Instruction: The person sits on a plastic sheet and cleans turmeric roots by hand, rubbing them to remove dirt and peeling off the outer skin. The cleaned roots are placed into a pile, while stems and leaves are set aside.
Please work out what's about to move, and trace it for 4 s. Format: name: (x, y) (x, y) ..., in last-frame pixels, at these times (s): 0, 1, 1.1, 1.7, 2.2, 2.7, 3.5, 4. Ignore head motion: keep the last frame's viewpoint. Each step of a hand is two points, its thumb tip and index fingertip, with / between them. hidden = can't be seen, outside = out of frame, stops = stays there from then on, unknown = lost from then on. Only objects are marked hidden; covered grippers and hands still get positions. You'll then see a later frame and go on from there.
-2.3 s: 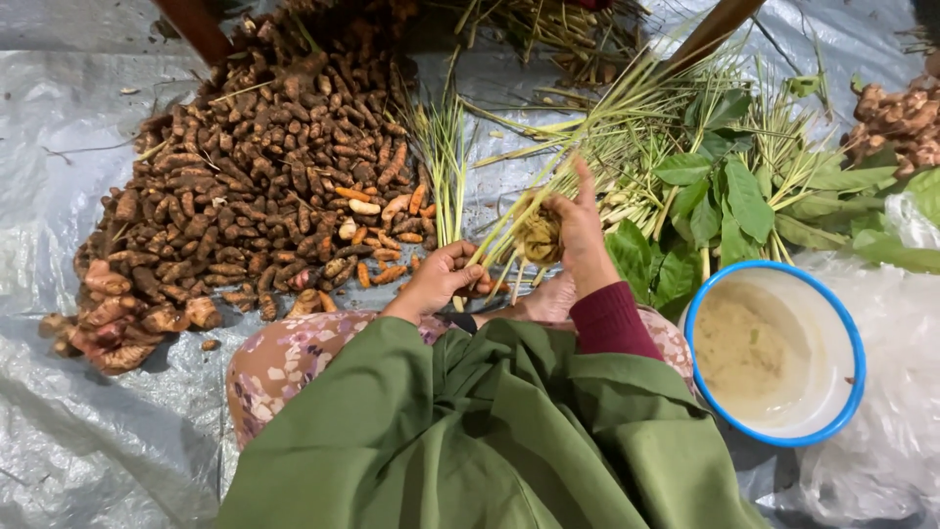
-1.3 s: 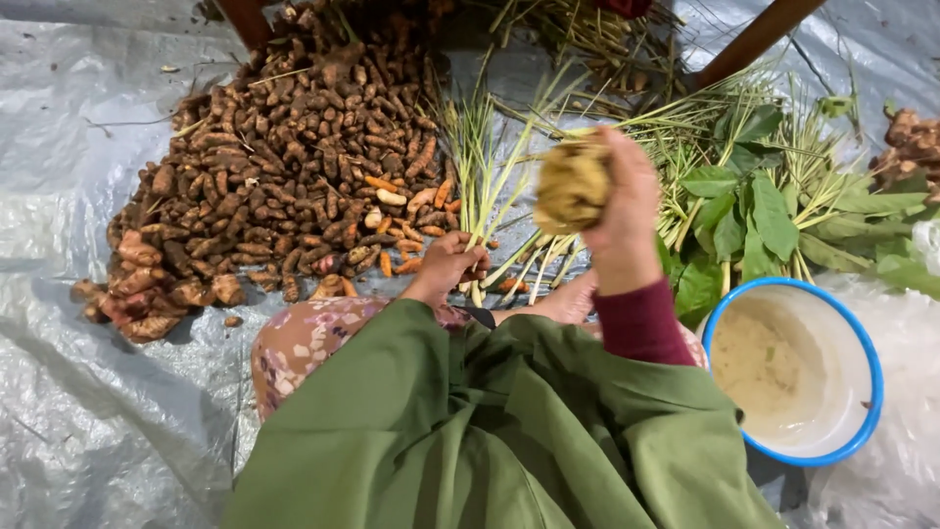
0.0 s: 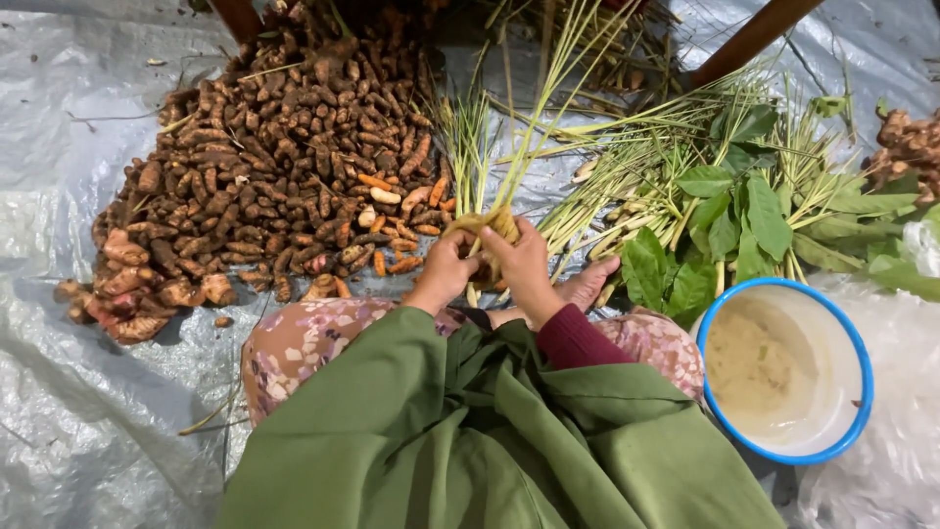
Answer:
yellow-stained wiping cloth: (485, 235) (520, 215) (518, 212) (462, 275) (512, 290) (542, 211) (531, 212) (523, 213)
lemongrass stalk: (526, 147) (506, 142) (497, 134) (458, 138) (467, 140) (406, 103) (571, 167) (576, 147)
left hand: (485, 255)/(480, 248) (495, 257)/(492, 251) (492, 253)/(487, 247) (448, 225)/(449, 232) (449, 219)/(443, 225) (416, 206)/(427, 209) (485, 251)/(498, 275) (492, 251)/(489, 260)
right hand: (481, 232)/(495, 223) (514, 198)/(522, 201) (514, 199)/(518, 205) (455, 298)/(463, 291) (511, 296)/(516, 291) (543, 195)/(542, 204) (532, 195)/(542, 199) (519, 201)/(526, 201)

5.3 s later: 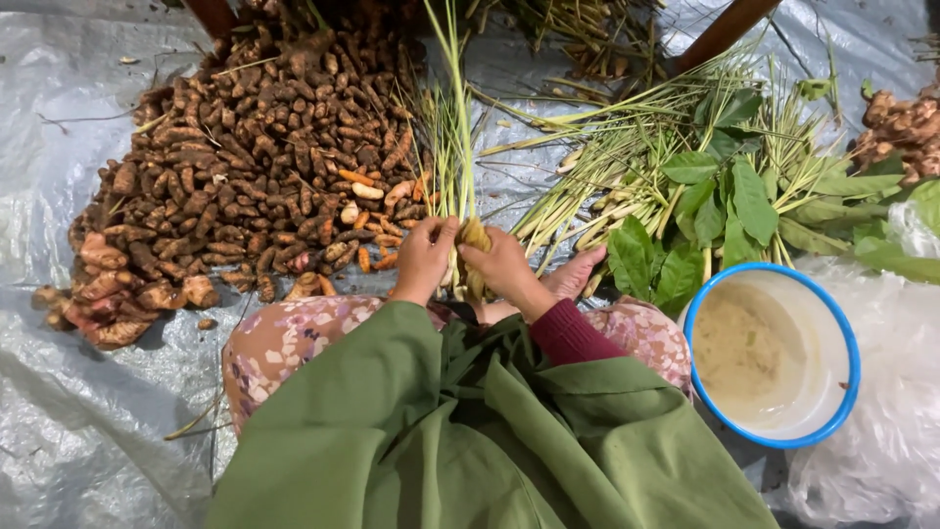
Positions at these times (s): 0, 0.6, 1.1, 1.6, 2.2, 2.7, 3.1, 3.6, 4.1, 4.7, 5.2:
yellow-stained wiping cloth: (473, 245) (516, 279) (495, 238) (470, 240) (585, 187) (478, 235) (568, 189) (492, 225) (494, 227) (473, 236) (456, 256)
lemongrass stalk: (464, 132) (446, 160) hidden hidden hidden hidden hidden hidden hidden hidden hidden
lemongrass stalk: hidden hidden (533, 195) (521, 156) (433, 130) (523, 151) (550, 214) (531, 132) (526, 143) (508, 141) (440, 142)
left hand: (460, 222)/(457, 236) (450, 242)/(443, 244) (476, 249)/(479, 254) (458, 243)/(453, 229) (461, 242)/(465, 224) (461, 250)/(469, 232) (486, 280)/(494, 267) (470, 247)/(471, 252) (474, 251)/(472, 252) (454, 246)/(449, 234) (454, 229)/(455, 234)
right hand: (456, 253)/(468, 248) (503, 268)/(517, 242) (489, 243)/(498, 224) (474, 239)/(481, 218) (589, 176)/(608, 155) (472, 234)/(510, 194) (565, 172)/(613, 162) (483, 218)/(490, 200) (482, 221)/(495, 209) (465, 235)/(473, 218) (453, 268)/(454, 249)

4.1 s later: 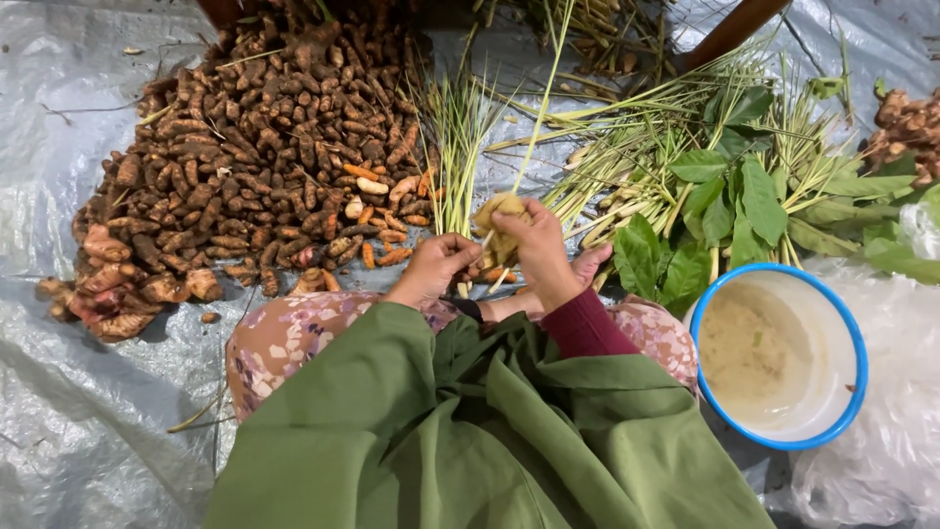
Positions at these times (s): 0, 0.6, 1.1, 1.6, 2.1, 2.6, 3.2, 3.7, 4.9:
yellow-stained wiping cloth: (501, 225) (479, 233) (461, 252) (470, 279) (544, 237) (519, 214) (483, 195) (521, 215) (559, 198)
lemongrass stalk: (535, 140) (517, 138) (447, 137) (431, 144) (446, 175) hidden hidden hidden hidden
lemongrass stalk: hidden hidden hidden hidden hidden (571, 177) (489, 121) (554, 144) (588, 159)
left hand: (480, 248)/(477, 249) (460, 243)/(454, 230) (459, 225)/(460, 230) (450, 225)/(451, 233) (446, 226)/(447, 226) (492, 246)/(491, 240) (460, 225)/(463, 230) (483, 242)/(488, 249) (492, 261)/(492, 265)
right hand: (489, 218)/(502, 206) (471, 232)/(479, 215) (458, 265)/(459, 245) (456, 274)/(467, 266) (546, 217)/(560, 216) (520, 211)/(528, 205) (495, 207)/(503, 183) (494, 195)/(509, 187) (559, 172)/(571, 173)

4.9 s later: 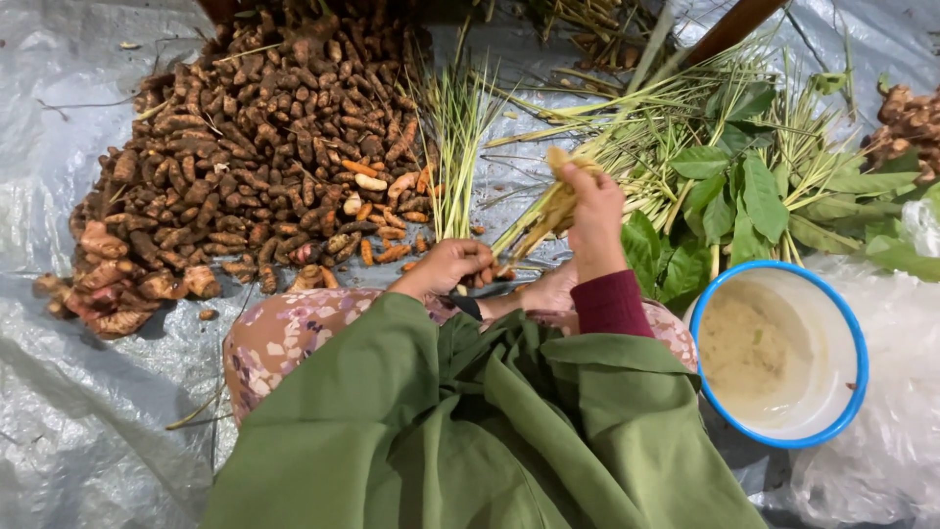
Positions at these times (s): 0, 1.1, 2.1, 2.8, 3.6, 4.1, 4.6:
yellow-stained wiping cloth: (560, 193) (465, 273) (498, 229) (491, 207) (554, 266) (486, 228) (591, 186)
lemongrass stalk: (589, 153) (427, 147) hidden hidden hidden hidden hidden
lemongrass stalk: hidden hidden (557, 183) (516, 126) (456, 122) (547, 137) (578, 182)
left hand: (493, 256)/(493, 260) (453, 216)/(454, 225) (470, 230)/(479, 225) (469, 228)/(462, 218) (472, 224)/(479, 214) (483, 238)/(493, 238) (491, 254)/(502, 248)
right hand: (560, 166)/(572, 167) (454, 279)/(470, 275) (486, 220)/(500, 203) (503, 198)/(510, 186) (538, 234)/(546, 244) (487, 214)/(496, 204) (625, 154)/(623, 159)

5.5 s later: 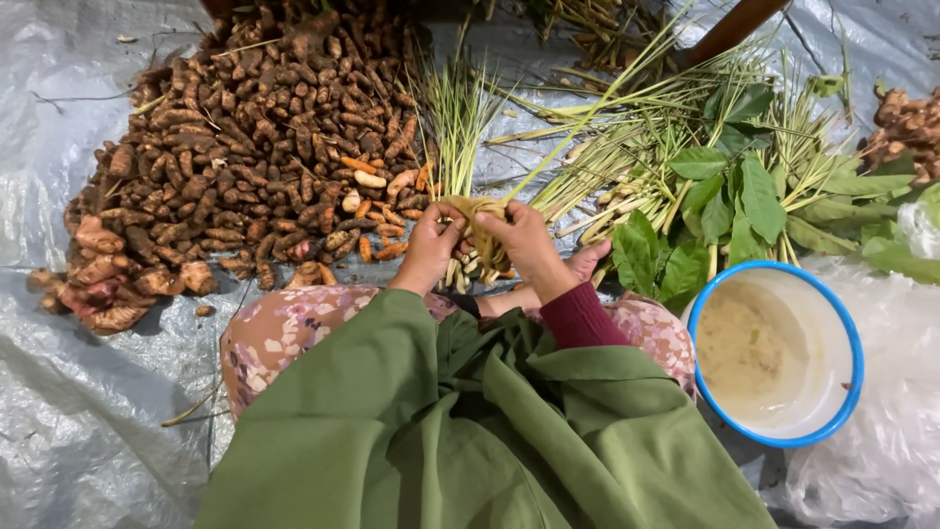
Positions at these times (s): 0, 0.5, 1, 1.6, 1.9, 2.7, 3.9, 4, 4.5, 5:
yellow-stained wiping cloth: (477, 225) (490, 223) (591, 190) (479, 232) (521, 228) (496, 228) (557, 198) (550, 201) (490, 230) (562, 198)
lemongrass stalk: (562, 144) (572, 143) (573, 186) (495, 128) (454, 136) hidden hidden hidden hidden hidden
lemongrass stalk: hidden hidden hidden hidden hidden (542, 154) (583, 157) (587, 149) (542, 133) (587, 150)
left hand: (462, 221)/(460, 218) (476, 222)/(472, 228) (493, 257)/(482, 255) (479, 241)/(469, 236) (454, 237)/(439, 235) (463, 247)/(469, 230) (489, 249)/(491, 235) (485, 247)/(484, 239) (481, 226)/(476, 229) (489, 251)/(491, 270)
right hand: (466, 222)/(481, 221) (497, 199)/(501, 208) (628, 151)/(619, 165) (477, 216)/(487, 227) (512, 199)/(521, 197) (490, 207)/(494, 188) (573, 163)/(576, 168) (562, 165)/(566, 170) (475, 214)/(486, 210) (576, 163)/(582, 168)

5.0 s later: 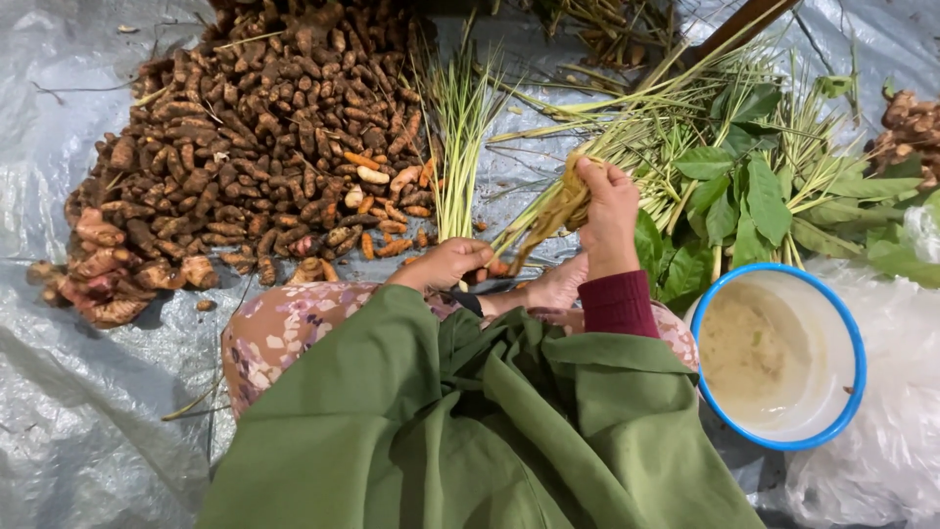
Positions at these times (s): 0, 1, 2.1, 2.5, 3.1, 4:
yellow-stained wiping cloth: (566, 197) (533, 212) (508, 222) (532, 215) (521, 258) (489, 211)
lemongrass stalk: (592, 150) (578, 143) (548, 144) (564, 149) (452, 163) hidden
left hand: (492, 249)/(493, 269) (489, 245)/(487, 256) (486, 233)/(480, 236) (485, 246)/(489, 249) (442, 238)/(436, 243) (481, 241)/(480, 237)
right hand: (581, 163)/(587, 168) (540, 177)/(549, 183) (502, 196)/(511, 201) (535, 175)/(546, 183) (523, 222)/(533, 220) (478, 215)/(486, 194)

